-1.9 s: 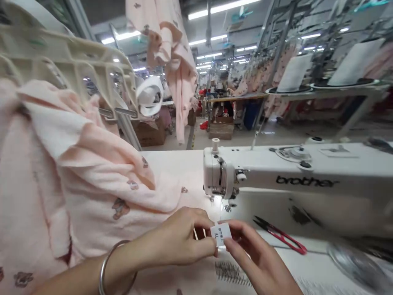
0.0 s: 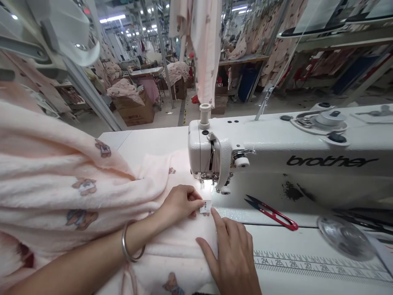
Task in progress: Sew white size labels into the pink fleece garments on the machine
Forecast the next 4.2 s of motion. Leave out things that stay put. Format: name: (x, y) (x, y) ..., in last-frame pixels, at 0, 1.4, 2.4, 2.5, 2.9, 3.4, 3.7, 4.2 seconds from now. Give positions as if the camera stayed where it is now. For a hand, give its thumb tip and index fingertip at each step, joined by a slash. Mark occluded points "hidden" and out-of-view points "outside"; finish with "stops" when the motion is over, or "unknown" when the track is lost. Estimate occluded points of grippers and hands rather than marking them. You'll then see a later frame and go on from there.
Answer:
white size label: (206, 206) (203, 205) (204, 204) (204, 204) (204, 204) (202, 192) (200, 191) (197, 189)
pink fleece garment: (89, 205) (85, 202) (90, 200) (90, 200) (93, 199) (93, 194) stops
left hand: (206, 202)/(201, 204) (197, 237)/(204, 213) (196, 237)/(206, 211) (197, 237)/(206, 211) (197, 235)/(207, 210) (195, 224)/(202, 202) (192, 218)/(203, 196) (192, 213)/(202, 194)
right hand: (202, 235)/(214, 210) (202, 234)/(209, 211) (204, 234)/(209, 211) (204, 234)/(209, 211) (207, 233)/(211, 211) (225, 200)/(207, 187) (220, 215)/(203, 196) (221, 212)/(203, 193)

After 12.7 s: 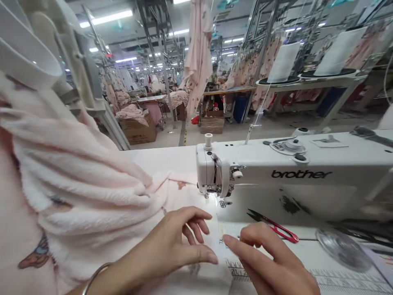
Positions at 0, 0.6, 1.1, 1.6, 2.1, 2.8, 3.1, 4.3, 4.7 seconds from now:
white size label: (223, 241) (217, 236) (196, 205) (201, 212) (208, 214) stops
pink fleece garment: (95, 209) (95, 209) (119, 214) (108, 217) (114, 210) stops
left hand: (216, 246)/(217, 231) (216, 228)/(210, 229) (199, 205)/(196, 209) (198, 207)/(197, 210) (205, 212)/(202, 214) (205, 212)/(202, 213) (206, 212)/(202, 213) (201, 239)/(211, 220) (200, 239)/(209, 220)
right hand: (238, 249)/(222, 235) (222, 229)/(227, 245) (229, 242)/(223, 235) (212, 245)/(208, 238) (214, 235)/(213, 219) (214, 236)/(216, 220) (214, 235)/(214, 219) stops

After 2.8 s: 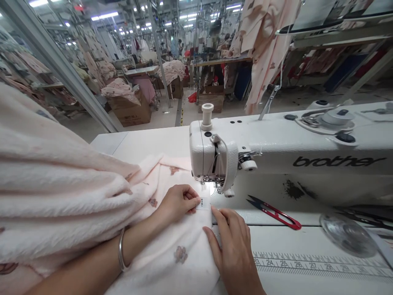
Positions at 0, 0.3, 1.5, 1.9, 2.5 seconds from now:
white size label: (204, 202) (203, 203) (203, 203) (204, 204) (204, 190)
pink fleece garment: (86, 209) (85, 209) (81, 211) (84, 209) (88, 200)
left hand: (201, 200)/(197, 200) (201, 200)/(197, 200) (195, 230)/(207, 210) (194, 230)/(205, 209) (194, 218)/(204, 201)
right hand: (210, 227)/(213, 209) (210, 226)/(210, 209) (210, 226)/(208, 209) (209, 226)/(207, 209) (231, 205)/(210, 189)

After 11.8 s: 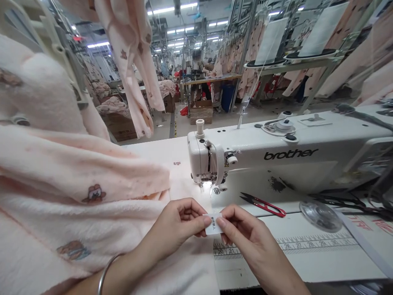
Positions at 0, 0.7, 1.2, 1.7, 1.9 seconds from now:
white size label: (213, 224) (214, 225) (214, 224) (197, 202) (195, 199)
pink fleece garment: (77, 209) (77, 209) (77, 209) (87, 220) (87, 219)
left hand: (214, 219)/(207, 222) (216, 222)/(207, 223) (213, 218)/(206, 223) (197, 199)/(198, 201) (193, 192)/(192, 194)
right hand: (218, 215)/(222, 230) (219, 215)/(221, 228) (219, 213)/(221, 230) (213, 250)/(204, 238) (211, 236)/(204, 235)

